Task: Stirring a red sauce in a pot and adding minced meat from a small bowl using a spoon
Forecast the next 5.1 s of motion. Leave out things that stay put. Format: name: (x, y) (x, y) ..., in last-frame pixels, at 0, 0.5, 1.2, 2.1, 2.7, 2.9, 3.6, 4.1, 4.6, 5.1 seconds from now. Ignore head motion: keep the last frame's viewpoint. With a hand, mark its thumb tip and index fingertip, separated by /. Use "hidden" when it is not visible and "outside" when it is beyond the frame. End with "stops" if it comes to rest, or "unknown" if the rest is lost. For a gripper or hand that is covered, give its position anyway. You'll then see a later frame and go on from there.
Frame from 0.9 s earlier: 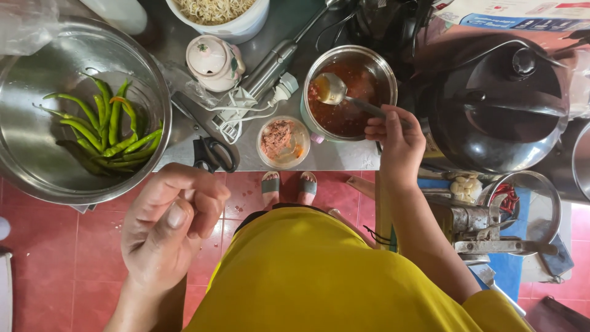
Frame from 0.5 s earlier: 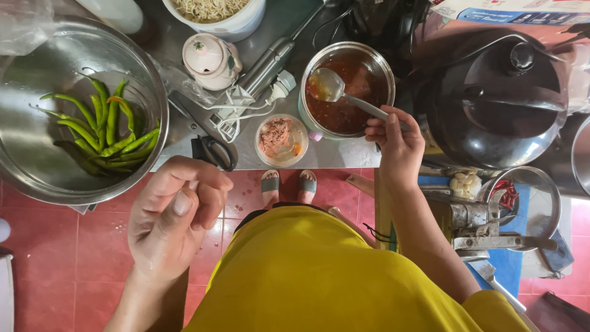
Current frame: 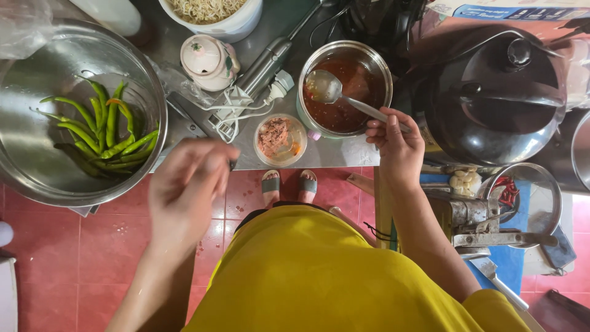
metal spoon: (351, 101) (353, 104) (352, 107) (353, 107) (359, 101) (361, 102) (368, 103) (366, 104) (371, 99) (353, 110)
left hand: (219, 158)/(233, 154) (291, 75)/(298, 76) (301, 74)/(306, 83) (308, 71)/(305, 76) (311, 72)/(303, 73) (304, 70)/(308, 79) (324, 69)/(316, 79) (328, 68)/(319, 78) (194, 85)/(189, 84) (186, 104)/(179, 104)
right hand: (393, 118)/(383, 113) (394, 121)/(384, 116) (394, 124)/(384, 117) (396, 120)/(385, 116) (402, 118)/(391, 113) (403, 118)/(392, 113) (410, 123)/(398, 116) (409, 121)/(398, 117) (403, 121)/(396, 114) (382, 127)/(376, 119)

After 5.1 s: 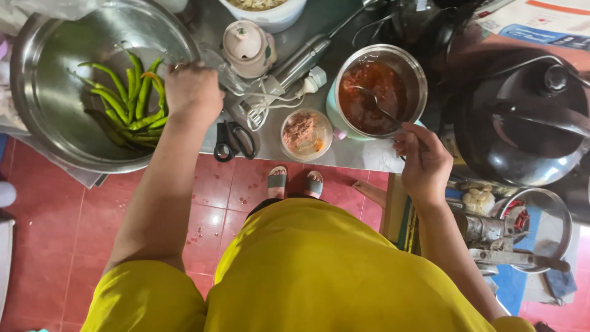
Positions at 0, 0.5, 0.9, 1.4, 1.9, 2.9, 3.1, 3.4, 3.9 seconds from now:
metal spoon: (386, 113) (397, 111) (381, 121) (405, 108) (399, 118) (397, 125) (395, 122) (391, 117) (393, 112)
left hand: (219, 88)/(211, 86) (222, 99)/(215, 101) (241, 117)/(230, 110) (270, 108)/(272, 109) (298, 105)/(300, 109) (318, 107)/(322, 100) (308, 113)/(312, 101) (323, 97)/(319, 101) (300, 127)/(295, 127)
right hand: (413, 134)/(407, 126) (420, 132)/(416, 123) (405, 147)/(397, 137) (427, 134)/(427, 123) (415, 133)/(412, 125) (416, 144)/(414, 135) (413, 142)/(413, 133) (409, 135)/(404, 128) (421, 139)/(418, 126)

